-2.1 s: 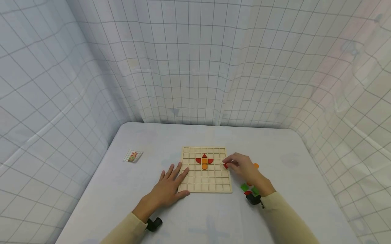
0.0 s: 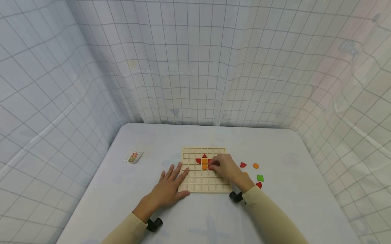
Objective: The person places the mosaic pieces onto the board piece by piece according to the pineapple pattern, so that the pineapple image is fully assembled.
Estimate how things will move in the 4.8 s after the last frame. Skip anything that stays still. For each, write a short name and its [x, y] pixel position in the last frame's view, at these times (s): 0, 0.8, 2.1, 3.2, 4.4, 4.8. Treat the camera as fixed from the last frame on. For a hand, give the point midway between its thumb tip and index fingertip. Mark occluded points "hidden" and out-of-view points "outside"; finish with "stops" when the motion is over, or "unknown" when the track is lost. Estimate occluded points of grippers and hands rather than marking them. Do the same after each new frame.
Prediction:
red quarter-circle tile: [243, 165] hidden [242, 165] [225, 164] [201, 166] [199, 168]
right hand: [203, 166] [223, 163] [233, 167] [216, 166] [194, 168] [192, 169]

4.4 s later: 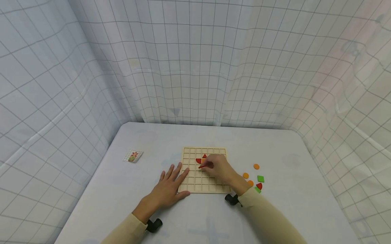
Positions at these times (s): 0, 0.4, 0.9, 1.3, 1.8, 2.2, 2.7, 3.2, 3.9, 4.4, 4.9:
right hand: [195, 168] [193, 169] [192, 169] [192, 169] [197, 169] [205, 168] [225, 170] [239, 178] [240, 185] [240, 187] [237, 188]

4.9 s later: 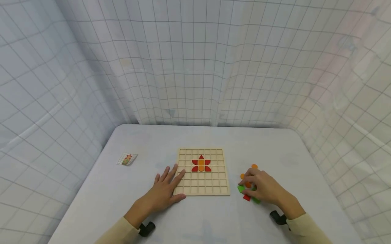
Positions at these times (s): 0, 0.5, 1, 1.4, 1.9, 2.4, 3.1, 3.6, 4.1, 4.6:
green square tile: [241, 188] [240, 185] [227, 177] [215, 176] [206, 176] [202, 176] stops
right hand: [235, 189] [234, 186] [220, 179] [208, 177] [199, 177] [195, 178] [195, 178] [213, 174] [232, 177] [233, 177]

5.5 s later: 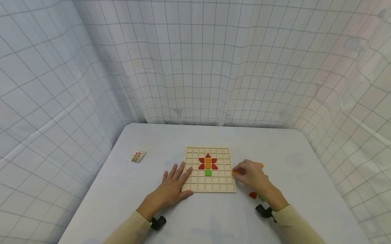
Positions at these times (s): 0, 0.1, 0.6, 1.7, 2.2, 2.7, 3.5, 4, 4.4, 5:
orange round tile: [235, 172] [232, 174] [220, 174] [215, 173] stops
orange round tile: [261, 165] [261, 165] [261, 165] [261, 165] [261, 165] [261, 165] [260, 165] [259, 165] [254, 165] [241, 165]
right hand: [228, 174] [225, 174] [213, 175] [207, 176] [218, 170] [248, 163] [251, 168] [250, 167] [245, 166] [233, 167]

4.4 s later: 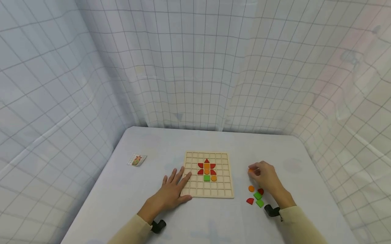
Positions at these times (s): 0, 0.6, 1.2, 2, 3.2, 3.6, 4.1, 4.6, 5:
orange round tile: [251, 170] [239, 171] [224, 174] [208, 176] [201, 177] stops
right hand: [243, 171] [231, 171] [216, 175] [200, 177] [193, 179] [194, 178] [207, 176] [228, 180] [237, 184]

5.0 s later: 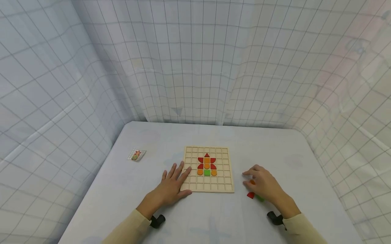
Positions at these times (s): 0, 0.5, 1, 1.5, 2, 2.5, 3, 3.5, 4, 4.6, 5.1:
orange round tile: [252, 183] [252, 183] [250, 182] [241, 179] [231, 178] [221, 180] [212, 180] [208, 180] stops
right hand: [237, 179] [242, 183] [241, 183] [232, 180] [222, 180] [211, 181] [203, 182] [201, 182] [200, 182] [203, 182] [219, 179]

